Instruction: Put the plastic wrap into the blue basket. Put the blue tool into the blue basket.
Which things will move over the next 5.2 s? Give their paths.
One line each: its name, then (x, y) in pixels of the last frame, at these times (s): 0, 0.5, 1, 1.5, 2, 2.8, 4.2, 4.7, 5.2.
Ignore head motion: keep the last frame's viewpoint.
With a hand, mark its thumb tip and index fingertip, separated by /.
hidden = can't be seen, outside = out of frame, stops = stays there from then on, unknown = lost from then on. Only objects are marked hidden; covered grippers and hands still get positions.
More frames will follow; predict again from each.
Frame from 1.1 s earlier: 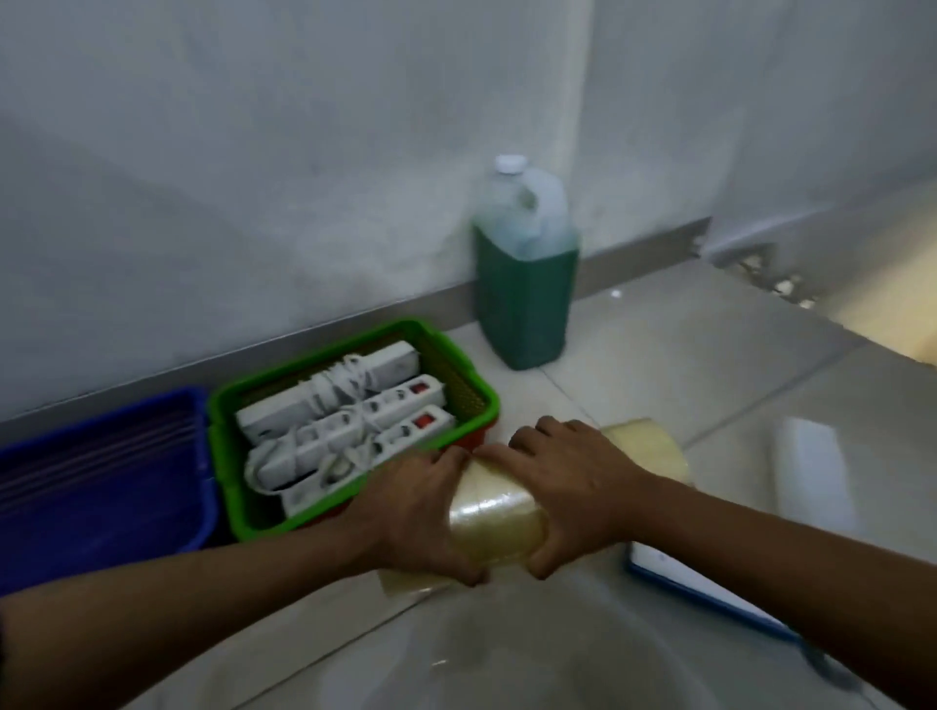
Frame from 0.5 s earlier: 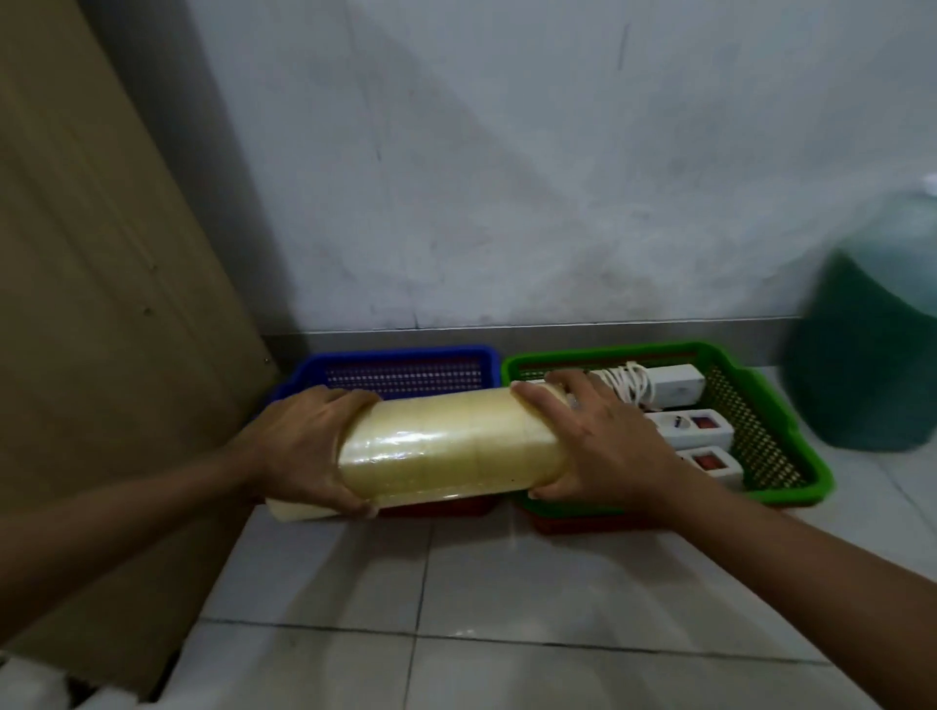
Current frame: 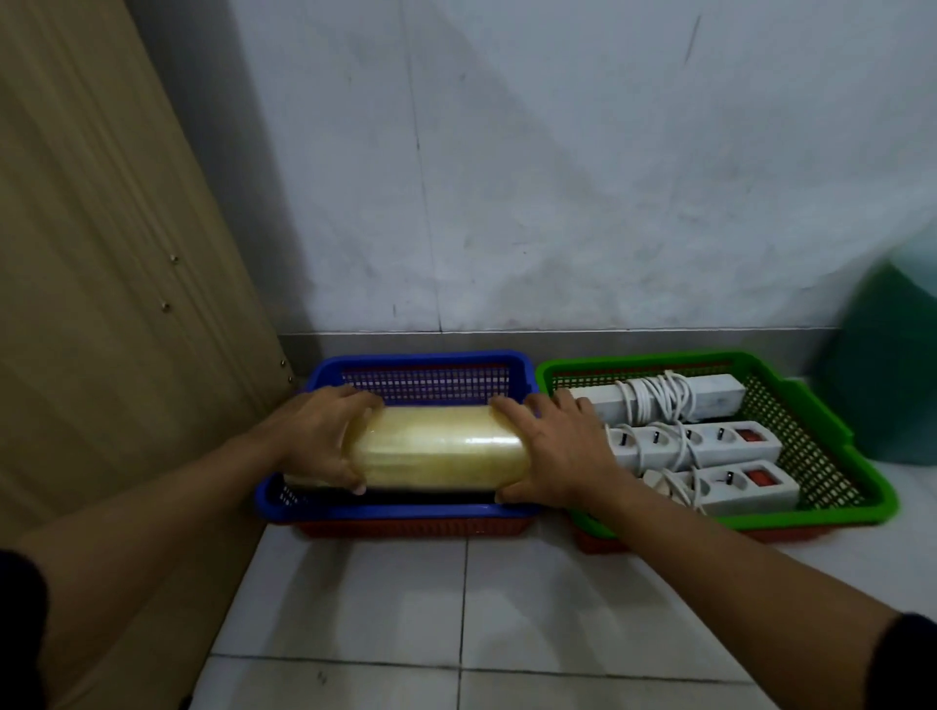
yellowish plastic wrap roll: (425, 448) (426, 463) (408, 478) stops
blue and white tool: outside outside outside outside outside outside (423, 423) (420, 417) (428, 420)
left hand: (370, 481)/(379, 408) (422, 453)/(400, 434) (549, 449)/(516, 416) outside outside outside/(918, 494) (409, 395)/(373, 401) (398, 406)/(392, 424) (441, 412)/(418, 406)
right hand: (496, 493)/(497, 400) (490, 491)/(483, 459) (600, 528)/(581, 467) outside outside outside/(929, 620) (464, 446)/(488, 392) (454, 442)/(460, 396) (457, 452)/(474, 413)

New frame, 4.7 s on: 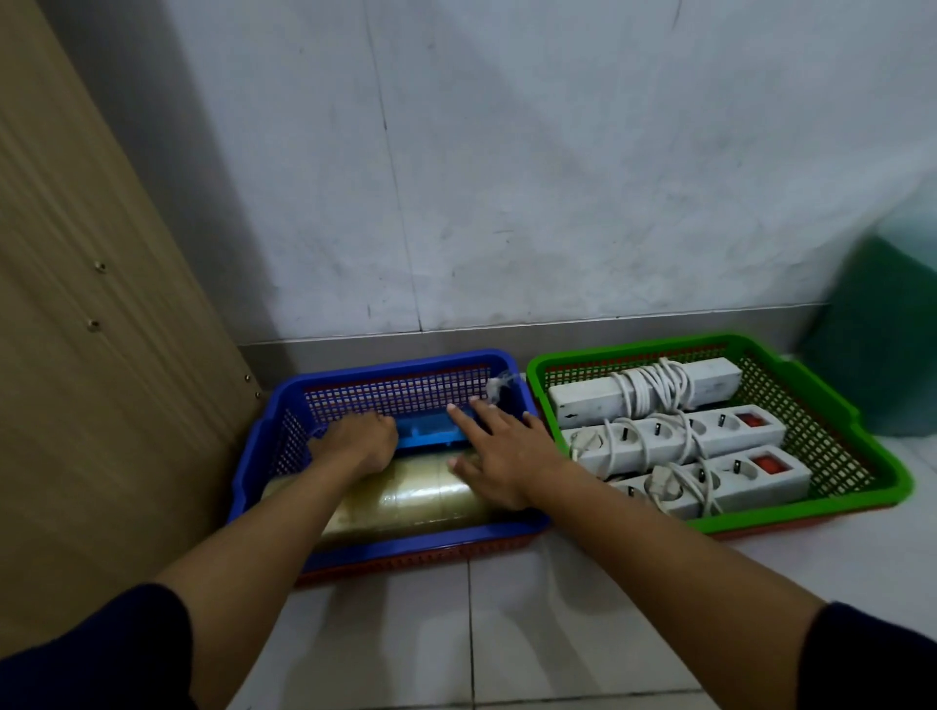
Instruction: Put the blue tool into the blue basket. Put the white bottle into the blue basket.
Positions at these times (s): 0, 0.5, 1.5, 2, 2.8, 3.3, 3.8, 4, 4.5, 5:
white pump bottle: outside outside outside outside (609, 383) (403, 389) (423, 365) stops
blue plastic basket: (388, 457) (388, 457) (388, 457) (388, 457) (388, 457) (388, 457) (388, 457) (388, 457) (394, 415) (392, 417)
left hand: (382, 416)/(377, 436) (431, 420)/(405, 414) outside outside (608, 424)/(606, 338) (404, 413)/(404, 357) (465, 501)/(430, 443) (460, 512)/(425, 474) (455, 466)/(433, 410) (664, 567)/(634, 475)
right hand: (449, 452)/(450, 400) (453, 464)/(468, 418) outside outside (750, 500)/(747, 401) (486, 532)/(476, 475) (492, 545)/(493, 493) (494, 558)/(513, 524) (485, 485)/(505, 449) (733, 529)/(758, 479)

